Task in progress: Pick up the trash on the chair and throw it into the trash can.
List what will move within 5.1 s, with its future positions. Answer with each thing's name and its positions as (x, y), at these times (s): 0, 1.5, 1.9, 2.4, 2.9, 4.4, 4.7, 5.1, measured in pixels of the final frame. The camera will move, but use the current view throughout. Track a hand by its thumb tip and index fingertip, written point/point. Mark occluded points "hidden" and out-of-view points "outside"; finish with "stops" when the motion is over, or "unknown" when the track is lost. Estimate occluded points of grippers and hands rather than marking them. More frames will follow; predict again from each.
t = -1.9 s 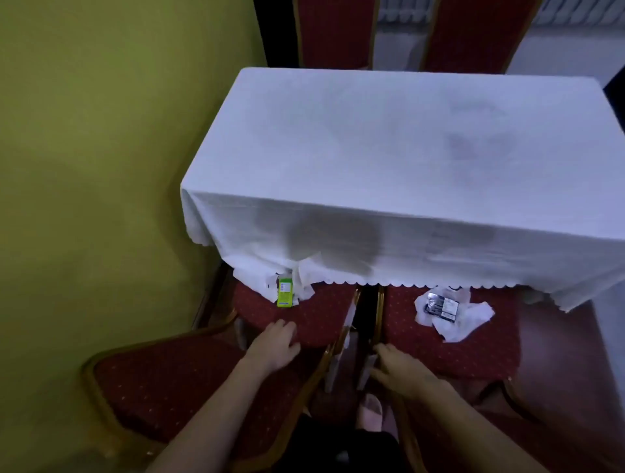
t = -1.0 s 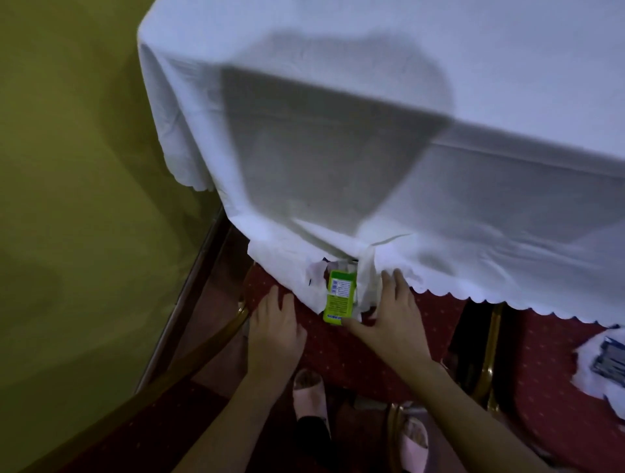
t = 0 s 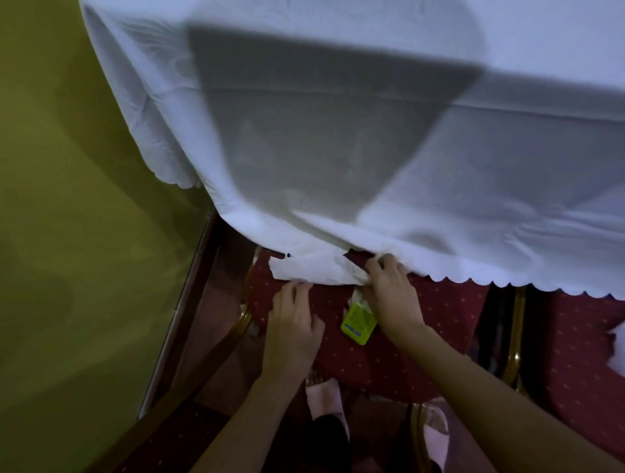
green box with white tissue: (353, 302) (474, 300) (533, 319) (591, 358) (601, 380) hidden hidden hidden
black packet with white tissue: (617, 349) outside outside (605, 362) outside hidden hidden hidden
left hand: (316, 313)/(315, 285) (479, 323)/(476, 286) (543, 341)/(535, 299) (607, 369)/(593, 351) (624, 383)/(606, 365) unknown
right hand: (364, 285)/(369, 271) outside (621, 345)/outside outside outside unknown

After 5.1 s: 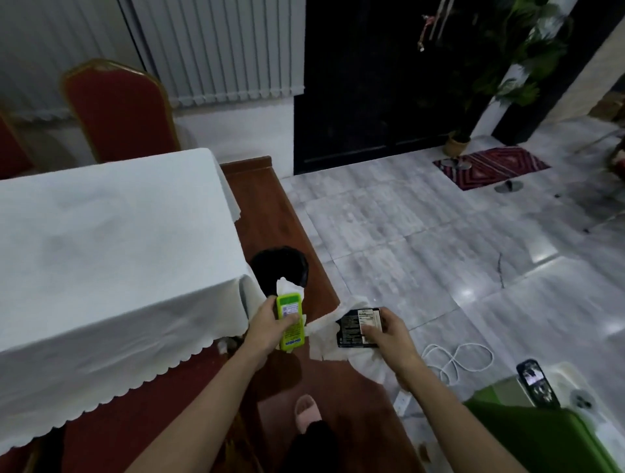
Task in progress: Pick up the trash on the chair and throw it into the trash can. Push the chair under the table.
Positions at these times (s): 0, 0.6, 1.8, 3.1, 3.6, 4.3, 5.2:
green box with white tissue: (290, 317) (295, 247) (280, 251) hidden hidden hidden hidden
black packet with white tissue: (356, 330) (335, 236) (271, 256) hidden hidden hidden hidden
red chair with gold frame: (146, 419) (146, 419) (146, 419) (146, 419) (146, 419) outside (103, 471)
left hand: (296, 312)/(291, 306) (300, 242)/(294, 238) (272, 268)/(272, 270) outside outside outside outside
right hand: (366, 328)/(363, 319) (342, 235)/(338, 231) (291, 254)/(288, 254) outside outside outside outside

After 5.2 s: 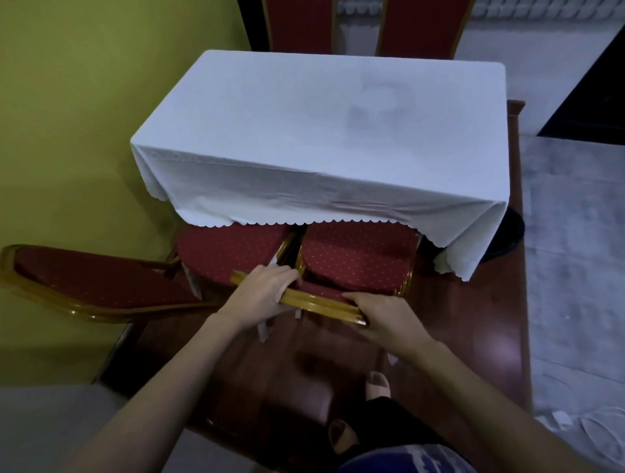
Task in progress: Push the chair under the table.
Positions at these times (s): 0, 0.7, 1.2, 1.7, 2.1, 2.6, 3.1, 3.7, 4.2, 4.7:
red chair with gold frame: (337, 278) (344, 237) (329, 236) stops
red chair with gold frame: (171, 273) (171, 273) (171, 273) (171, 273) (162, 278) (156, 262) (180, 204) (156, 195) (141, 194) hidden
left hand: (305, 307)/(299, 291) (320, 236)/(316, 223) (242, 247)/(247, 239) (78, 267)/(82, 267) (37, 299)/(52, 278) (56, 273)/(67, 263) (132, 207)/(135, 200) (134, 201)/(139, 192) (297, 177)/(306, 167) (588, 205)/(591, 178)
right hand: (344, 320)/(341, 294) (358, 245)/(360, 232) (262, 266)/(261, 254) (84, 314)/(105, 276) (76, 314)/(87, 283) (94, 296)/(102, 274) (167, 224)/(173, 212) (193, 217)/(193, 208) (384, 207)/(399, 199) outside

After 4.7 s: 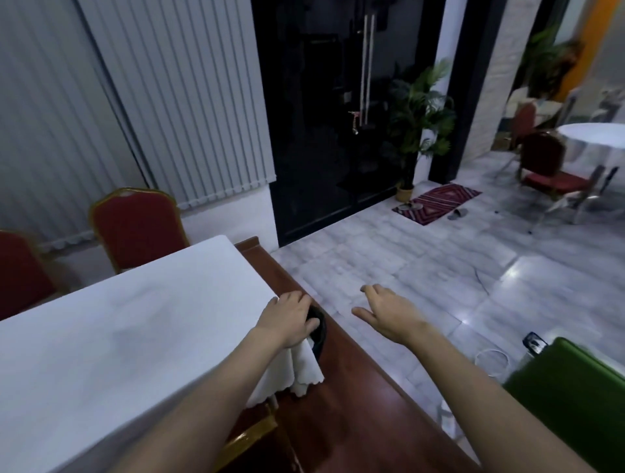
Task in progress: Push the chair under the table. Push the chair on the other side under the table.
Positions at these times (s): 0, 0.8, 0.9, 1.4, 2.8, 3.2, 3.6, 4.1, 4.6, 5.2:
left hand: (320, 313)/(310, 295) (334, 255)/(326, 249) (337, 244)/(328, 240) (333, 215)/(325, 211) (254, 188)/(245, 192) (217, 184)/(208, 189) (187, 175)/(181, 179) (153, 172)/(151, 176) (116, 183)/(111, 191) (88, 209)/(85, 217)
right hand: (355, 305)/(365, 290) (355, 255)/(361, 249) (359, 245)/(364, 240) (344, 217)/(347, 215) (267, 185)/(262, 185) (233, 177)/(227, 178) (205, 178)/(197, 180) (160, 179)/(150, 181) (104, 180)/(94, 186) (64, 210)/(54, 218)

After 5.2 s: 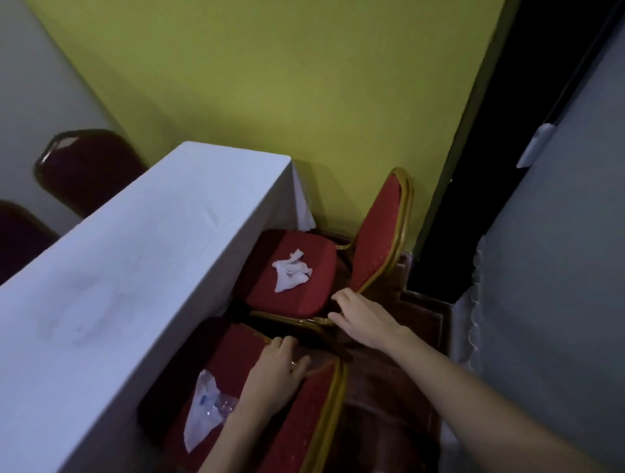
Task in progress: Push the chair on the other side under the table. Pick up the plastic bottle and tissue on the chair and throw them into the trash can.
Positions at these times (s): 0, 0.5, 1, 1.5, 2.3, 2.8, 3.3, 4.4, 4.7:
crumpled white tissue: (291, 271) (291, 271) (291, 271) (291, 271) (295, 278) (287, 302) (257, 365) (251, 381) (255, 373)
left hand: (306, 353)/(298, 339) (270, 321)/(262, 321) (282, 307)/(276, 309) (290, 300)/(276, 286) (289, 309)/(279, 299) (274, 338)/(269, 333) (226, 401)/(206, 432) (227, 405)/(222, 408) (227, 413)/(196, 416)
right hand: (329, 310)/(332, 295) (301, 293)/(298, 279) (301, 279)/(296, 272) (303, 269)/(302, 249) (296, 274)/(288, 276) (292, 309)/(285, 304) (258, 360)/(255, 363) (250, 380)/(244, 378) (253, 372)/(246, 369)

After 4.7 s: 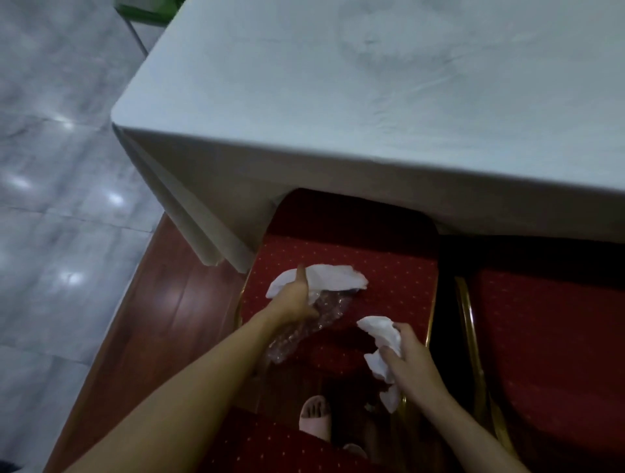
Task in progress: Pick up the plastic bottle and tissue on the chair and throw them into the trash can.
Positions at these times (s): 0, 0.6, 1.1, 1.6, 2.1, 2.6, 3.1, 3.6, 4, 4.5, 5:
crumpled white tissue: (382, 346) (395, 376) (454, 382) (87, 469) outside outside (7, 48) (63, 29) (157, 84) (217, 130) (205, 110)
clear plastic bottle with tissue: (312, 305) (339, 319) (312, 335) outside outside outside outside outside (107, 66) (190, 128) (194, 115)
left hand: (317, 312)/(304, 264) (334, 319)/(326, 314) (309, 341)/(300, 280) outside outside outside outside (20, 22)/(33, 24) (121, 78)/(124, 81) (193, 129)/(195, 135) (178, 122)/(181, 128)
right hand: (383, 343)/(383, 324) (398, 375)/(394, 356) (463, 385)/(443, 342) (107, 398)/(17, 415) outside outside (9, 24)/(20, 21) (78, 24)/(76, 17) (168, 80)/(173, 81) (219, 130)/(224, 139) (198, 112)/(203, 124)

